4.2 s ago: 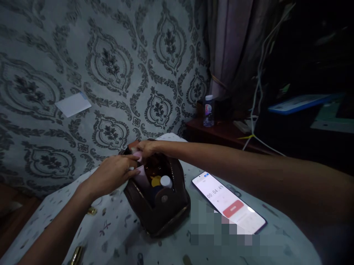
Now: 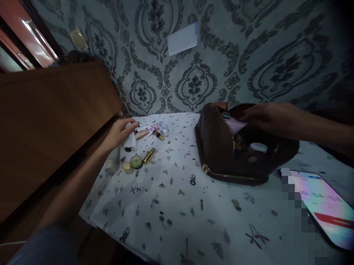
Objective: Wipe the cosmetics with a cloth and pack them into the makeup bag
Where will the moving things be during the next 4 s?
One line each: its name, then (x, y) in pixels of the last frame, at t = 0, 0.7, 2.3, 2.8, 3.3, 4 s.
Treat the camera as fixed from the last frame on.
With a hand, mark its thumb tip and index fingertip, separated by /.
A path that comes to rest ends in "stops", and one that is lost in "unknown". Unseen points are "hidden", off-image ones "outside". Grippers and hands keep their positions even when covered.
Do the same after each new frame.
white wiping cloth: (131, 141) (142, 175) (192, 177) (187, 194) (182, 214) (170, 205)
round green jar: (136, 162) hidden (194, 189) (187, 197) (198, 200) (189, 204)
left hand: (141, 124)/(139, 132) (142, 157)/(143, 159) (189, 172)/(191, 174) unknown
right hand: (250, 121)/(240, 121) (172, 185)/(164, 181) unknown

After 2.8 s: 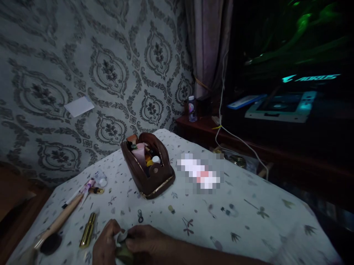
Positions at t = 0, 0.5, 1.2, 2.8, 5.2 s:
white wiping cloth: (125, 247) outside outside (96, 222) (114, 174)
round green jar: (124, 251) (136, 243) (128, 259) (132, 225) hidden
right hand: (125, 248)/(125, 236) outside/(127, 213) outside/(120, 224) (133, 236)/(130, 215) unknown

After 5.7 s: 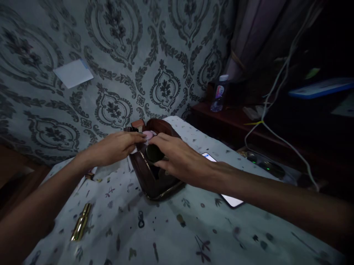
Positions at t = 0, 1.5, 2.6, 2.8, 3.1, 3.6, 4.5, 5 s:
white wiping cloth: (108, 170) (127, 148) (127, 149) (115, 158) (111, 202) hidden hidden hidden
left hand: (135, 145)/(149, 141) (132, 142)/(145, 140) (130, 133)/(136, 133) (119, 139)/(123, 135) (117, 182)/(120, 179) (119, 234)/(128, 217) (83, 218)/(84, 205) (80, 213)/(83, 200)
right hand: (156, 162)/(147, 148) (152, 161)/(150, 163) (150, 144)/(147, 141) (153, 141)/(149, 138) (148, 142)/(151, 147) (153, 177)/(156, 180) (113, 244)/(98, 261) (153, 184)/(140, 177)

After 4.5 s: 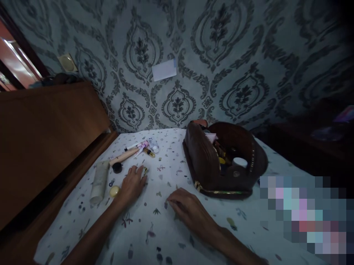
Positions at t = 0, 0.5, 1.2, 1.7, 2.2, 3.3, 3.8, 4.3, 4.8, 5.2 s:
white wiping cloth: hidden hidden hidden hidden (151, 170) (158, 190) (154, 203) (154, 205) (164, 200) (163, 201)
shiny gold cosmetic tube: (143, 176) (143, 176) (143, 176) (143, 176) hidden (159, 203) (158, 204) (159, 192) (171, 183) (173, 188)
left hand: (145, 176)/(145, 167) (153, 170)/(153, 163) (216, 171)/(225, 164) (217, 171)/(227, 161) (153, 161)/(153, 158) (160, 180)/(162, 178) (158, 181)/(150, 195) (154, 180)/(158, 195) (174, 203)/(172, 185) (169, 203)/(172, 195)
right hand: (177, 202)/(166, 205) (238, 176)/(228, 164) (260, 192)/(238, 179) (255, 177)/(235, 169) unknown

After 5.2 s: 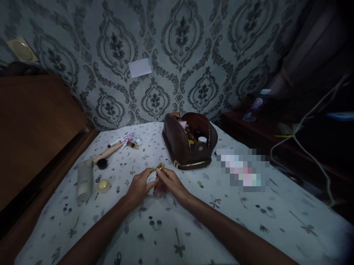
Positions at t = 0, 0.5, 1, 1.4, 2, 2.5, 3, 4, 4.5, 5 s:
white wiping cloth: (151, 180) (147, 179) (142, 174) (144, 177) (188, 141) (187, 140) (189, 138) hidden hidden hidden
shiny gold cosmetic tube: (158, 169) (157, 170) (155, 174) (155, 182) (223, 137) (228, 127) (248, 129) hidden hidden hidden
left hand: (156, 180)/(158, 173) (151, 172)/(151, 180) (148, 168)/(147, 176) (148, 168)/(149, 180) (189, 141)/(191, 135) (189, 139)/(187, 136) (192, 140)/(192, 132) unknown
right hand: (156, 168)/(155, 177) (152, 175)/(153, 176) (153, 175)/(153, 176) (151, 189)/(155, 190) (213, 142)/(210, 138) (220, 132)/(221, 124) (246, 131)/(239, 127) unknown

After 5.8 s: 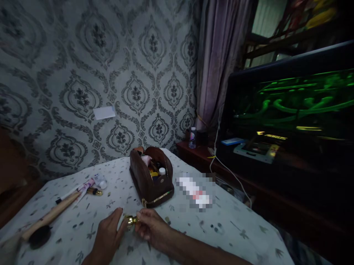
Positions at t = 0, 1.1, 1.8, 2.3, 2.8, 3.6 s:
white wiping cloth: (122, 221) (121, 209) (131, 233) (132, 230) (120, 216) (135, 209)
shiny gold cosmetic tube: (131, 220) (129, 229) (138, 216) (140, 217) (135, 225) (139, 231)
left hand: (125, 221)/(126, 213) (120, 215)/(121, 213) (134, 234)/(135, 219) (136, 213)/(135, 230) (126, 208)/(124, 224) (132, 220)/(137, 202)
right hand: (136, 211)/(139, 217) (129, 247)/(127, 240) (131, 242)/(136, 226) (142, 210)/(142, 201) (139, 238)/(135, 228) (134, 228)/(131, 219)

